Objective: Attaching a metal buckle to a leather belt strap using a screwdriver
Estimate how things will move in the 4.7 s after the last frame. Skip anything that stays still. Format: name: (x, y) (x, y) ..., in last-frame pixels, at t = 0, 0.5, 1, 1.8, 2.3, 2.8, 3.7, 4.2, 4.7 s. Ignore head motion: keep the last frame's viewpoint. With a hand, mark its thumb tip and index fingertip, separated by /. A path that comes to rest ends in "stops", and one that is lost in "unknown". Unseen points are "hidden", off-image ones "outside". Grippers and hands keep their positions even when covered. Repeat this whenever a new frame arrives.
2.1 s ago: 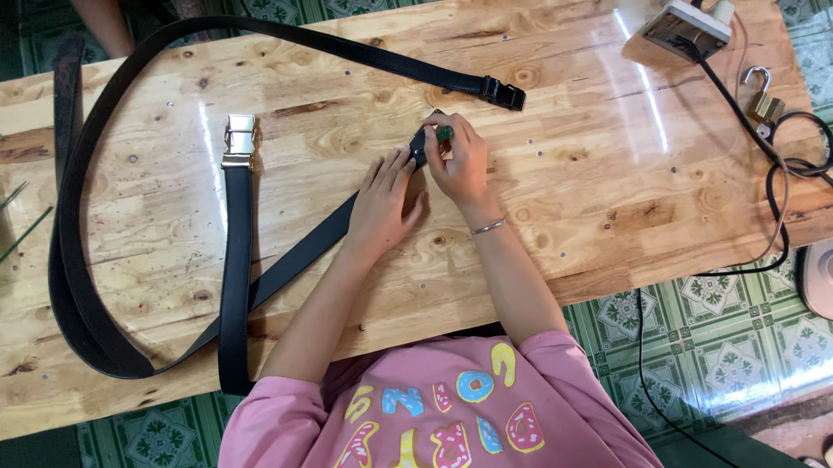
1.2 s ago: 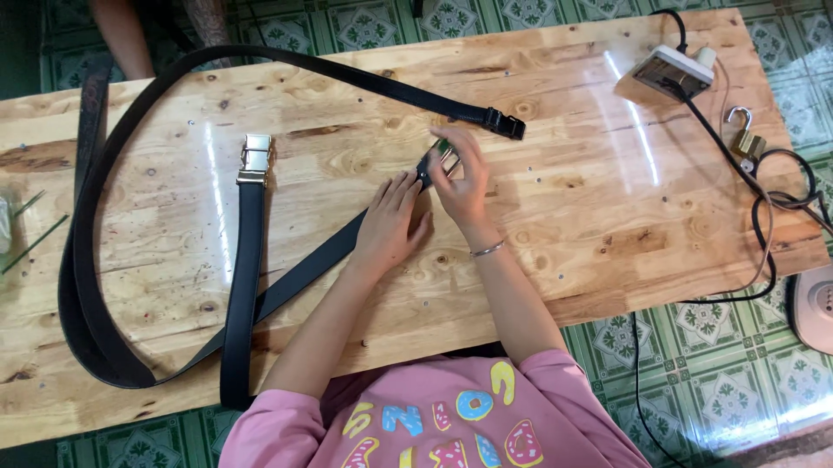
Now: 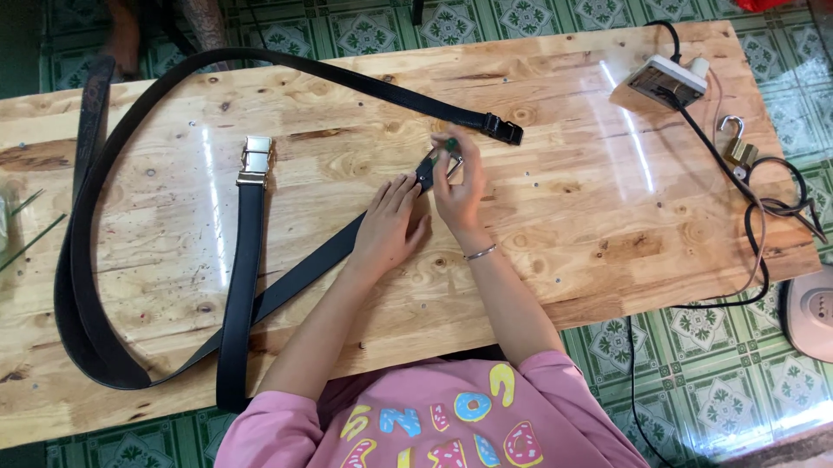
green-handled screwdriver: (449, 146) (441, 153) (452, 140) (452, 141) (452, 140) (447, 144) (444, 143) (446, 155) (438, 159)
left hand: (428, 216)/(420, 185) (429, 217)/(421, 186) (408, 196)/(408, 170) outside/(496, 445) (490, 463)/outside outside outside outside outside
right hand: (442, 148)/(447, 126) (428, 148)/(437, 135) (448, 145)/(450, 125) (435, 141)/(449, 126) (436, 139)/(451, 124) (435, 144)/(448, 130) (429, 146)/(446, 130) (429, 151)/(452, 145) (423, 153)/(442, 150)

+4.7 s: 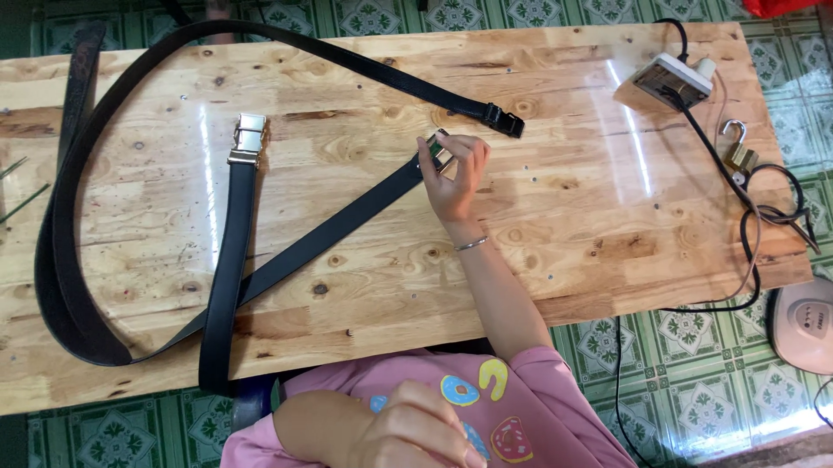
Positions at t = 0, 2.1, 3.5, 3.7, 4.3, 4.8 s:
left hand: outside (476, 366)/(447, 344) (416, 171)/(411, 167) stops

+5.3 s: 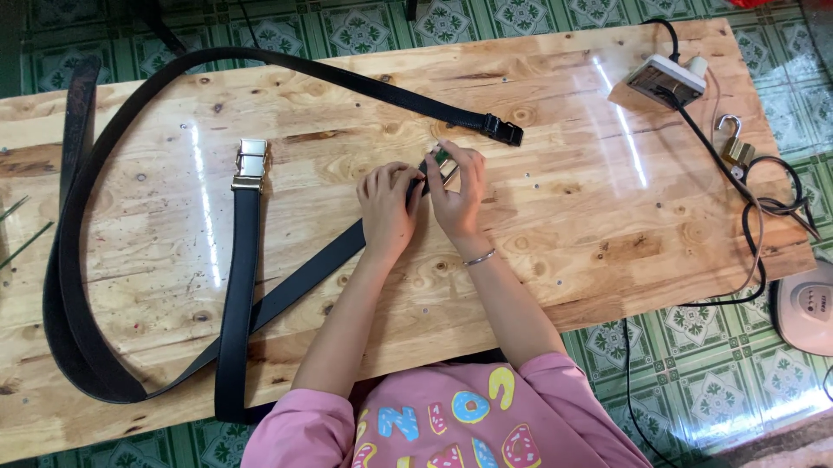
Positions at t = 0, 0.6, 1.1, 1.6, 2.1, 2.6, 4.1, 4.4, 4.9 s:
green-handled screwdriver: (440, 157) (441, 166) (435, 167) (437, 168) (438, 174) (436, 169) (458, 153) (483, 148) (488, 148)
left hand: (422, 186)/(419, 183) (422, 185)/(415, 186) (422, 186)/(415, 183) (421, 184)/(416, 179) (419, 186)/(416, 183) (420, 186)/(416, 185) (423, 185)/(418, 182) (427, 181)/(419, 181) (408, 172)/(405, 173)
right hand: (427, 160)/(440, 146) (433, 162)/(439, 149) (418, 166)/(437, 152) (420, 165)/(432, 155) (418, 166)/(435, 159) (426, 161)/(437, 153) (452, 155)/(460, 133) (495, 141)/(504, 124) (502, 137)/(512, 120)

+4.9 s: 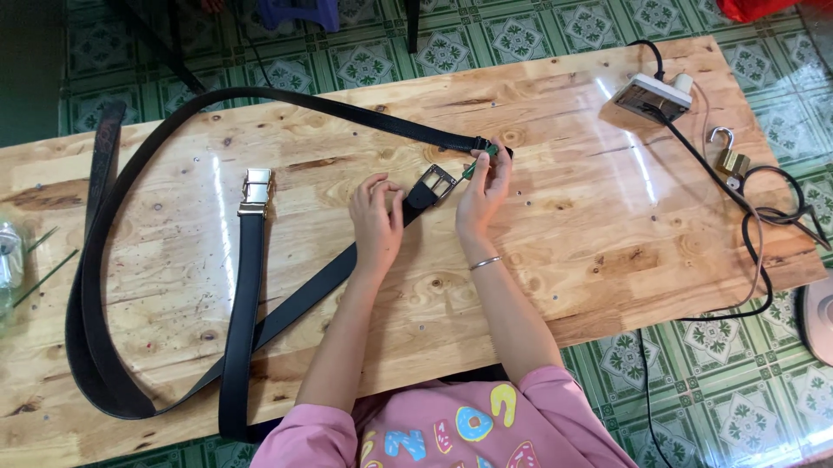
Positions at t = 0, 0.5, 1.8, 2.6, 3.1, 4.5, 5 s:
metal pin buckle with leather tab: (435, 185) (435, 185) (434, 183) (420, 183) (417, 183) (428, 173) (417, 174)
left hand: (399, 191)/(396, 193) (377, 190)/(371, 193) (422, 217)/(398, 205) (396, 202)/(394, 204) (395, 202)/(395, 198) (386, 173)/(388, 171) (378, 185)/(372, 177)
right hand: (488, 156)/(497, 140) (447, 163)/(451, 149) (433, 190)/(438, 182) (425, 184)/(429, 177) (419, 187)/(427, 177) (440, 173)/(440, 167) (424, 176)/(428, 177)

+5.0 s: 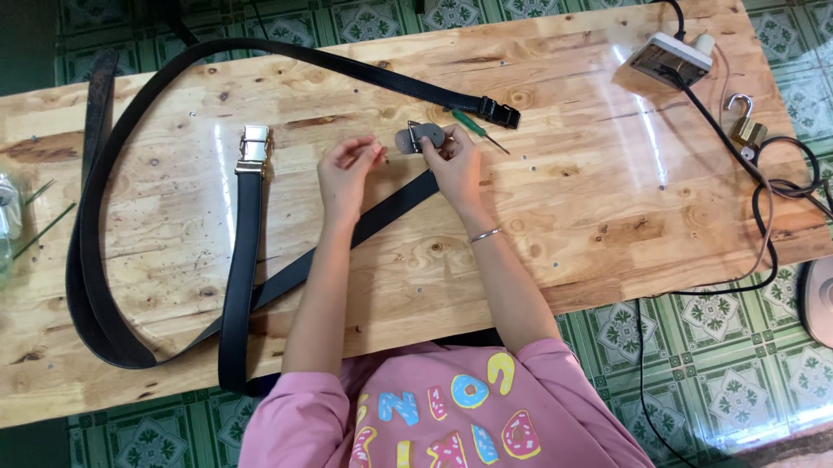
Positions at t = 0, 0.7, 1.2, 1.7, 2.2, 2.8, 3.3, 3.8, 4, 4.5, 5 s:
left hand: (378, 147)/(373, 138) (379, 150)/(373, 145) (382, 156)/(374, 146) (383, 154)/(374, 145) (386, 154)/(372, 141) (395, 159)/(375, 137) (424, 176)/(405, 162) (424, 176)/(412, 154) (421, 175)/(409, 152) (422, 173)/(408, 151) (408, 161)/(409, 150)
right hand: (426, 139)/(431, 141) (406, 144)/(418, 141) (406, 149)/(417, 143) (408, 147)/(417, 142) (407, 148)/(417, 140) (417, 150)/(411, 138) (422, 144)/(430, 127) (422, 152)/(429, 137) (425, 158)/(429, 144) (421, 160)/(422, 144) (428, 165)/(422, 141)

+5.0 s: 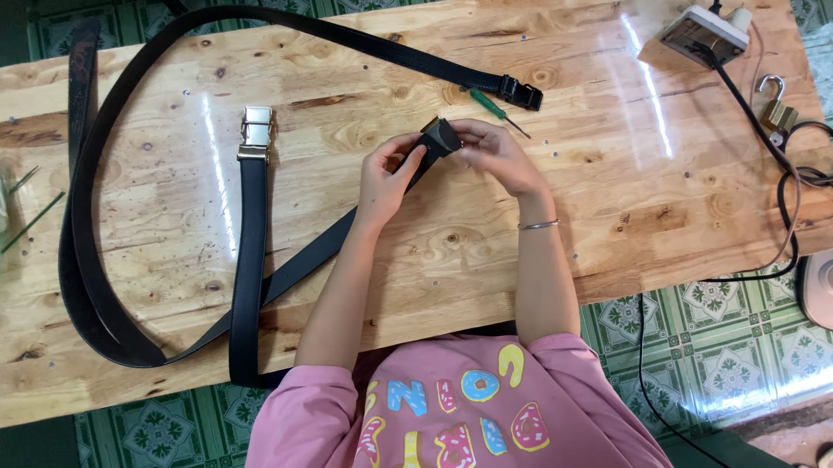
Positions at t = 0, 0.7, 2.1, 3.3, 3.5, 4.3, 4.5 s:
left hand: (425, 148)/(426, 136) (420, 147)/(427, 134) (426, 150)/(420, 131) (398, 144)/(395, 144) (393, 136)/(395, 134) (414, 144)/(418, 140) (416, 143)/(420, 139)
right hand: (449, 154)/(442, 126) (438, 143)/(440, 122) (429, 151)/(434, 127) (438, 153)/(441, 135) (435, 146)/(439, 125) (425, 142)/(432, 117) (424, 141)/(431, 117)

